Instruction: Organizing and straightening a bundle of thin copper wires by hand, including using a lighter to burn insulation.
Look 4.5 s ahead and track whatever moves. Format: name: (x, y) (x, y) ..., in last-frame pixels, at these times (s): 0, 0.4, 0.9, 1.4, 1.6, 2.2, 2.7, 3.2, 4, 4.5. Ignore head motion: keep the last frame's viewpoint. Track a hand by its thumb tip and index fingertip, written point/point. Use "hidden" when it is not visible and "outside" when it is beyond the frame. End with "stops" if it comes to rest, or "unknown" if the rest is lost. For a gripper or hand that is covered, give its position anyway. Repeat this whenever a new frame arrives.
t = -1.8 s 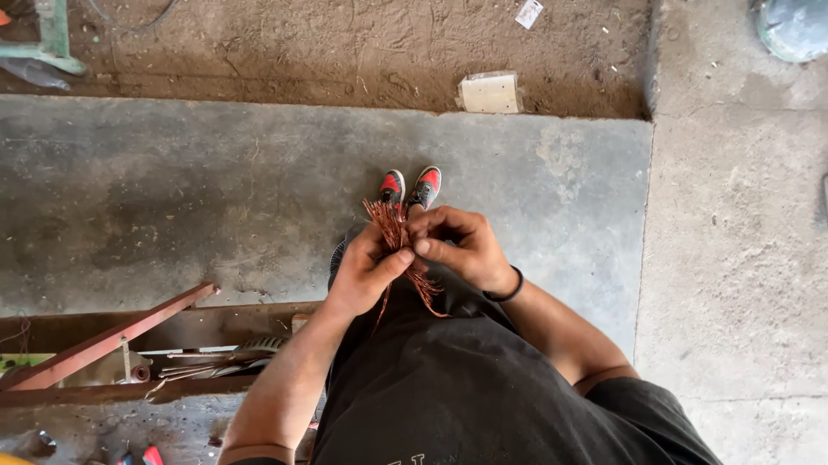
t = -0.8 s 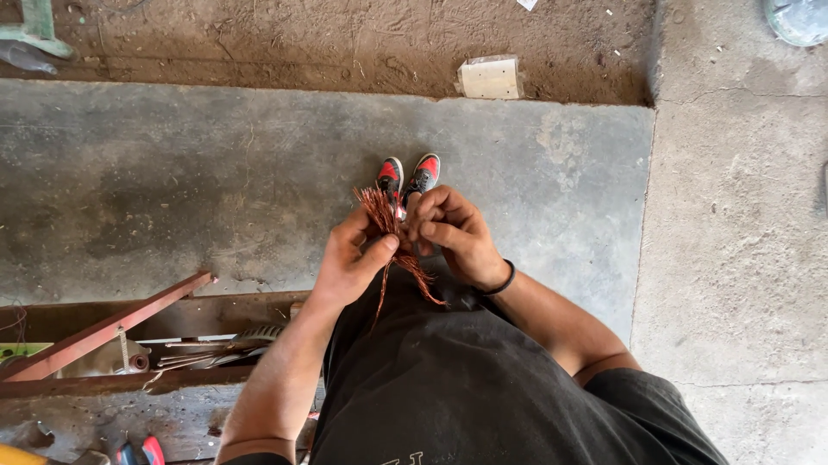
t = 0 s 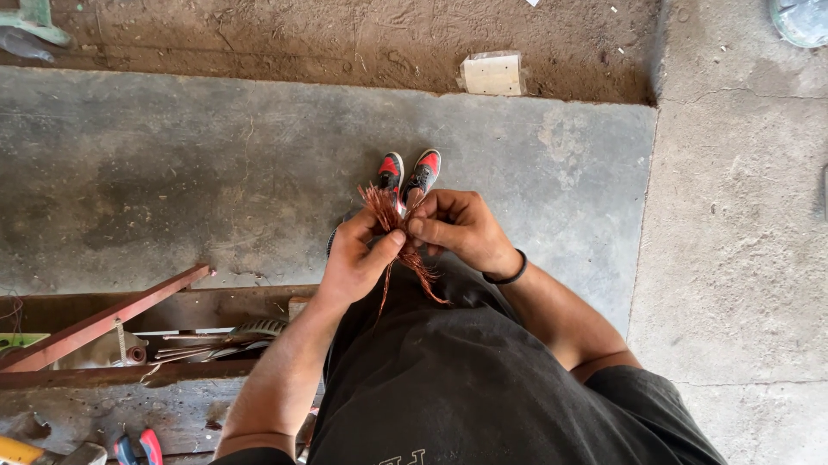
right hand: (409, 226)/(413, 227) (415, 230)/(418, 228) (426, 235)/(403, 188) (433, 208)/(432, 226) (403, 222)/(402, 213) (404, 225)/(406, 224) (419, 217)/(408, 221) (425, 228)/(412, 227) (407, 227)/(409, 215) (407, 232)/(410, 215)

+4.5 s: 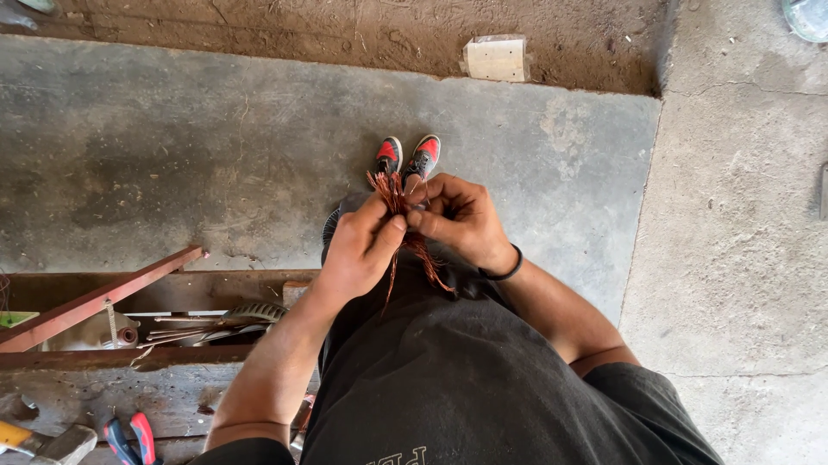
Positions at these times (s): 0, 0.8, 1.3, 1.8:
bundle of thin copper wires: (402, 222) (405, 225) (398, 221) (385, 213)
left hand: (401, 222)/(408, 226) (416, 230)/(409, 230) (412, 221)/(415, 218) (405, 208)/(410, 209)
right hand: (407, 220)/(411, 202) (421, 227)/(422, 224) (451, 206)/(439, 206) (434, 229)/(431, 213)

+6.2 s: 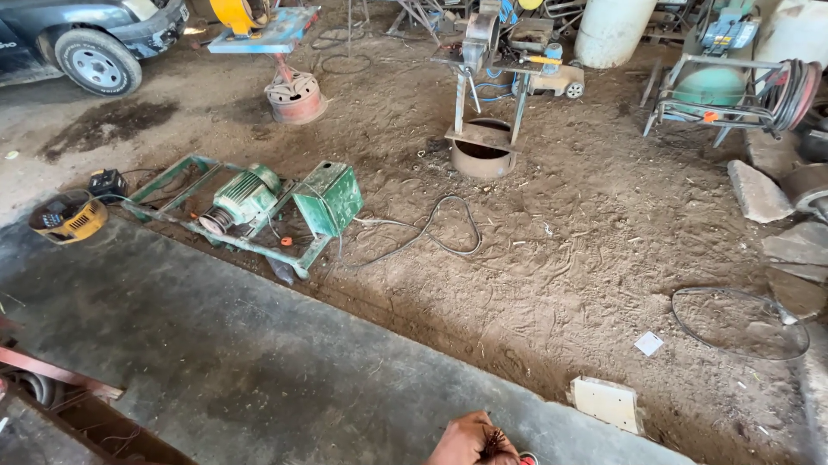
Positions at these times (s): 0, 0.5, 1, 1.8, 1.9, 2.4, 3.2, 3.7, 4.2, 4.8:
bundle of thin copper wires: (493, 446) (498, 442) (511, 459) (511, 462) outside outside outside outside outside outside
left hand: (484, 448)/(481, 430) (500, 434)/(505, 435) (521, 464)/(517, 459) (512, 456)/(527, 454) (519, 463)/(525, 463) outside/(523, 460) (518, 464)/outside outside (503, 456)/outside (503, 462)/outside

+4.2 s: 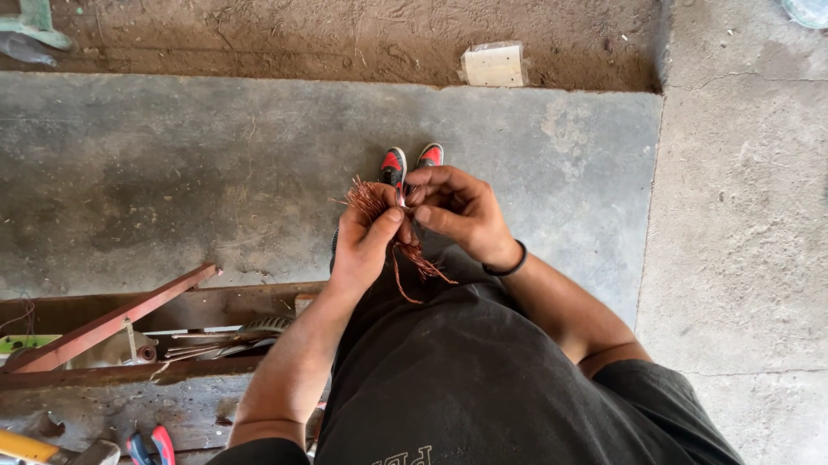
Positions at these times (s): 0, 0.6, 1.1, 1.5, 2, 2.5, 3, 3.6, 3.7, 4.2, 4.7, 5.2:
left hand: (397, 210)/(404, 216) (399, 212)/(402, 212) (392, 215)/(399, 210) (400, 216)/(403, 198) (400, 214)/(406, 203) (393, 208)/(404, 207) (402, 207)/(409, 206) (400, 208)/(402, 203) (403, 210)/(406, 206) (400, 212)/(405, 210) (403, 211)/(404, 207) (377, 199)/(384, 201)
right hand: (414, 212)/(410, 181) (409, 210)/(406, 198) (421, 198)/(416, 193) (413, 209)/(412, 190) (407, 210)/(408, 205) (404, 207)/(406, 207) (408, 201)/(408, 199) (413, 198)/(412, 189) (413, 200)/(412, 188) (416, 198)/(410, 181) (411, 203)/(405, 193) (418, 197)/(412, 193)

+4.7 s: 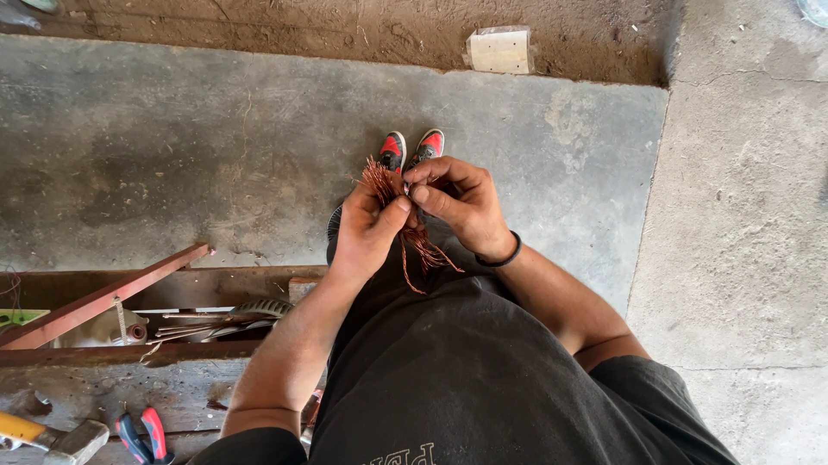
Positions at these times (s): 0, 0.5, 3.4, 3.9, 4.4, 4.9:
bundle of thin copper wires: (401, 209) (386, 210) (371, 155) (398, 200) (387, 189) (425, 211)
left hand: (407, 200)/(408, 196) (381, 187)/(388, 189) (393, 195)/(406, 171) (396, 194)/(408, 183) (393, 169)/(388, 153) (442, 213)/(434, 201)

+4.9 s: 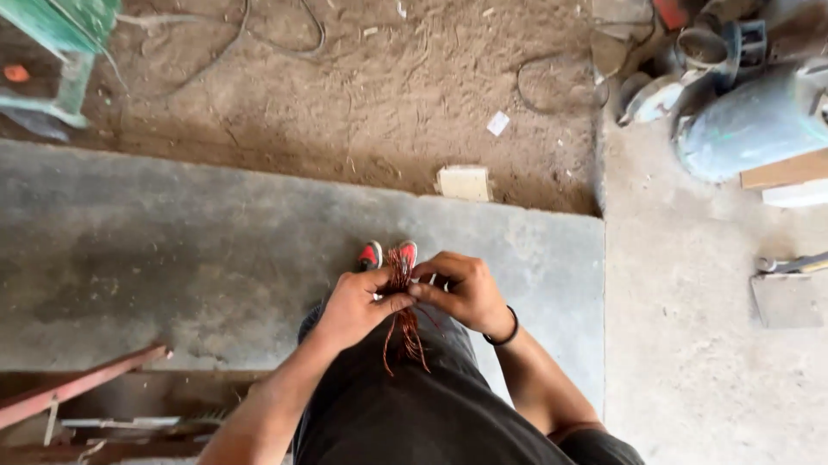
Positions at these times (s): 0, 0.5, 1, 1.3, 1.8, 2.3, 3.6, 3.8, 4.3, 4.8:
bundle of thin copper wires: (402, 294) (398, 297) (395, 298) (389, 302) (389, 303) (389, 299) (381, 299) stops
left hand: (416, 297)/(410, 287) (408, 297)/(402, 296) (407, 293)/(402, 293) (396, 292)/(397, 298) (397, 298)/(397, 291) (396, 288)/(394, 291) (385, 287)/(389, 287) (382, 283)/(387, 284) (381, 278)/(387, 285) (391, 284)/(391, 289)
right hand: (411, 288)/(413, 275) (410, 286)/(416, 286) (408, 281)/(415, 284) (408, 283)/(415, 289) (401, 285)/(406, 288) (397, 277)/(398, 265) stops

